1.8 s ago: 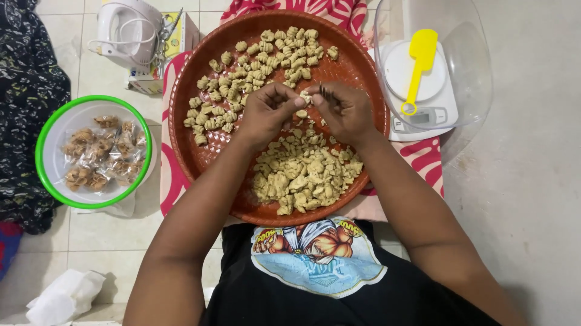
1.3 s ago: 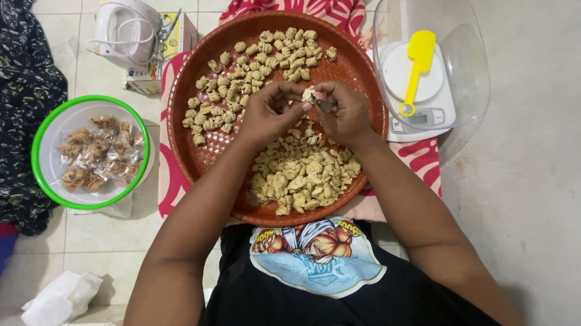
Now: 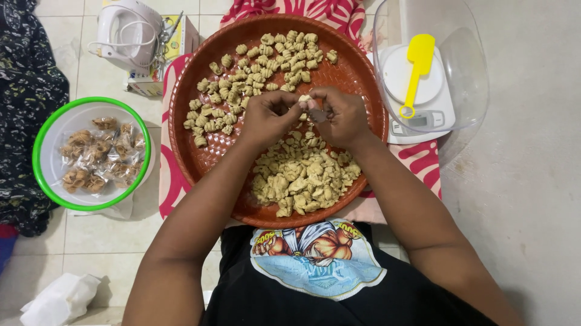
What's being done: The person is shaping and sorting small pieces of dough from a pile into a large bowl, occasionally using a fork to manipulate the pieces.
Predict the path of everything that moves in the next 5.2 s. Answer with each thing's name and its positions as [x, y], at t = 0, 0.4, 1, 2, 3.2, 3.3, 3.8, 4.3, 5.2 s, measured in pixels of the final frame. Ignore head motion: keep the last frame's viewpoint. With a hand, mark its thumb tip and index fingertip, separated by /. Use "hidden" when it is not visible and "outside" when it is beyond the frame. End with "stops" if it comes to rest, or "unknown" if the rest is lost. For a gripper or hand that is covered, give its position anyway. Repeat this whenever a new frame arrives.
metal fork: [320, 115] [321, 106] [325, 98] [327, 100] [328, 98] [329, 98] [328, 96] [334, 88] [313, 110]
left hand: [300, 105]/[301, 102] [291, 103]/[299, 100] [302, 98]/[305, 88] [303, 94]/[302, 88] [301, 102]/[301, 93] [301, 99]/[302, 90] [305, 98]/[304, 91] [299, 101]/[305, 97] [296, 97]/[303, 96]
right hand: [307, 103]/[307, 98] [308, 99]/[300, 93] [314, 92]/[308, 92] [310, 91]/[307, 83] [314, 92]/[309, 89] [316, 90]/[309, 88] [314, 92]/[313, 90] [313, 90]/[313, 85] [304, 102]/[300, 88]

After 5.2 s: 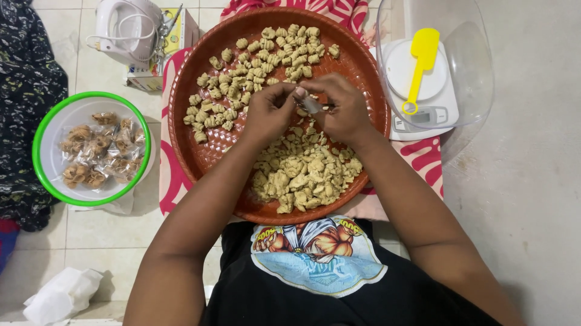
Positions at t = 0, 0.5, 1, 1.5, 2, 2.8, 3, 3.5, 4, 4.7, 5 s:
metal fork: [314, 106] [334, 74] [332, 94] [324, 99] [327, 98] [326, 98] [316, 110] [318, 111] [317, 99] [302, 83] [301, 81]
small dough piece: [299, 90] [308, 104] [308, 91] [307, 90] [311, 96] [306, 91] [298, 87] [306, 93] [304, 87] [289, 76] [290, 73]
left hand: [296, 92]/[304, 92] [297, 97]/[307, 109] [305, 101]/[305, 87] [302, 94]/[302, 89] [304, 101]/[306, 97] [305, 100]/[306, 91] [297, 91]/[300, 89] [300, 92]/[305, 85] [300, 97]/[301, 83] [280, 82]/[289, 71] [281, 83]/[293, 72]
right hand: [304, 98]/[301, 83] [314, 99]/[311, 94] [312, 91]/[310, 80] [312, 90]/[305, 82] [320, 93]/[312, 90] [315, 93]/[313, 91] [309, 93]/[300, 84] [315, 88]/[308, 85] [317, 87]/[312, 84] [308, 94]/[301, 72] [309, 91]/[301, 68]

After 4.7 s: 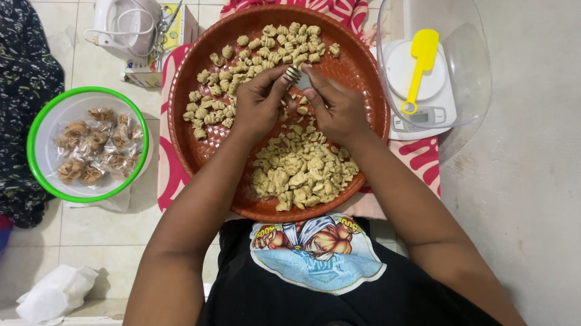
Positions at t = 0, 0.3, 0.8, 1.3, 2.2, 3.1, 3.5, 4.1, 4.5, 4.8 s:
metal fork: [304, 81] [303, 79] [312, 92] [319, 93] [317, 102] [312, 96] [313, 99] [312, 102] [312, 100] [311, 95]
small dough piece: [291, 74] [292, 71] [302, 92] [310, 90] hidden [305, 95] [304, 97] [303, 99] [302, 96] [299, 91]
left hand: [282, 80]/[291, 69] [283, 81]/[295, 70] [301, 87]/[297, 88] [305, 101]/[305, 80] [300, 104]/[302, 98] [294, 92]/[303, 94] [304, 103]/[310, 88] [299, 103]/[306, 94] [303, 101]/[307, 86] [297, 98]/[302, 86]
right hand: [309, 93]/[303, 70] [311, 89]/[303, 66] [307, 100]/[310, 100] [321, 89]/[321, 105] [302, 102]/[319, 110] [307, 99]/[316, 111] [311, 98]/[319, 113] [317, 97]/[313, 109] [315, 98]/[309, 104] [306, 100]/[307, 101]

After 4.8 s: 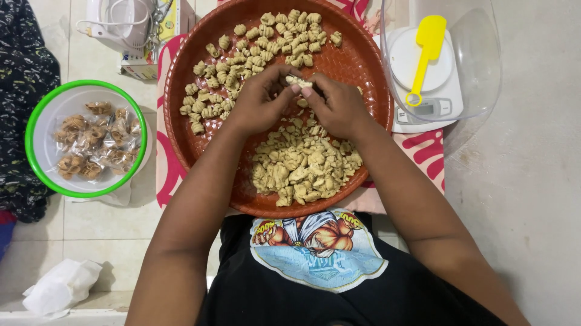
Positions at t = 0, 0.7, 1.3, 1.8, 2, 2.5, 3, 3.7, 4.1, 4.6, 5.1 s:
small dough piece: [298, 81] [301, 89] [302, 90] [301, 84] [300, 82] [299, 80] [296, 79] [297, 84] [297, 83] [290, 72] [294, 78]
left hand: [295, 89]/[300, 76] [293, 91]/[298, 85] [293, 89]/[299, 83] [286, 77]/[296, 73] [287, 76]/[292, 76] [287, 74]/[291, 76] [291, 82]/[292, 77] [300, 94]/[297, 84] [299, 92]/[297, 82] [291, 79]/[287, 70] [282, 70]/[290, 70]
right hand: [305, 91]/[307, 92] [304, 96]/[301, 91] [320, 94]/[305, 74] [323, 83]/[305, 79] [322, 81]/[309, 75] [311, 80]/[313, 73] [306, 85]/[300, 77] [310, 84]/[305, 98] [314, 89]/[297, 83] [310, 103]/[304, 90] [312, 96]/[313, 91]

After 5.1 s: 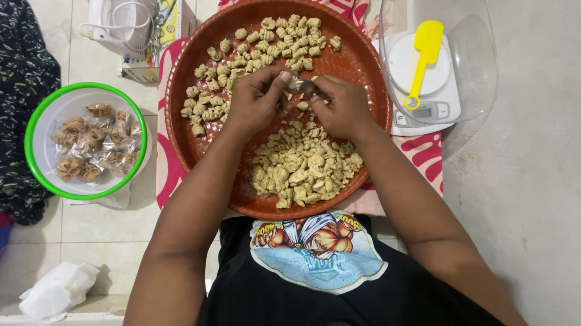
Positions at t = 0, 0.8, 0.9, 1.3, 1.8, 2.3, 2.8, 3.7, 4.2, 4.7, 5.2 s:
metal fork: [309, 88] [310, 86] [310, 86] [310, 87] [308, 91] [306, 90] [310, 89] [311, 90] [311, 93] [312, 96] [313, 100]
small dough piece: [295, 82] [297, 77] [298, 78] [299, 83] [302, 90] hidden hidden [301, 88] [301, 91] stops
left hand: [283, 75]/[291, 75] [294, 81]/[296, 91] [295, 80]/[297, 91] [292, 78]/[295, 98] [294, 81]/[301, 103] [296, 83]/[304, 100] [303, 82]/[295, 108] [306, 95]/[300, 105] [304, 98]/[298, 108] [299, 95]/[299, 111] [293, 88]/[296, 113]
right hand: [313, 100]/[313, 96] [304, 98]/[312, 97] [302, 98]/[307, 98] [312, 91]/[315, 104] [309, 87]/[322, 108] [307, 85]/[323, 108] [306, 94]/[318, 104] [313, 93]/[314, 103] [310, 93]/[319, 108] [303, 99]/[315, 107] [299, 98]/[321, 115]

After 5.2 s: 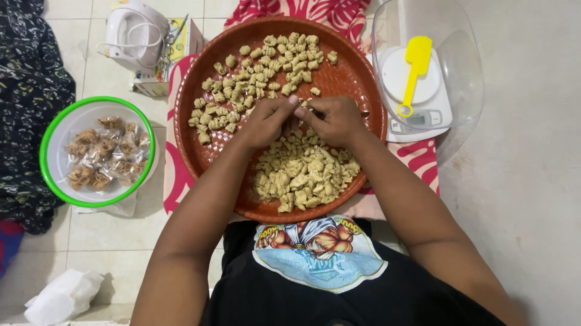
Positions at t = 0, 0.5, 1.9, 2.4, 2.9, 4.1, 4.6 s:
metal fork: [311, 108] [310, 99] [304, 100] [304, 96] stops
small dough piece: [302, 103] [300, 95] [297, 96] [292, 89] [290, 82] [291, 82] [293, 78]
left hand: [293, 97]/[296, 121] [286, 86]/[294, 116] [296, 88]/[293, 111] [305, 100]/[286, 77] [294, 88]/[282, 72] [292, 88]/[284, 82] [284, 82]/[286, 75]
right hand: [299, 106]/[319, 122] [301, 102]/[316, 114] [310, 97]/[313, 115] [307, 100]/[301, 97] [313, 102]/[301, 87] [305, 100]/[297, 83] [317, 101]/[303, 83]

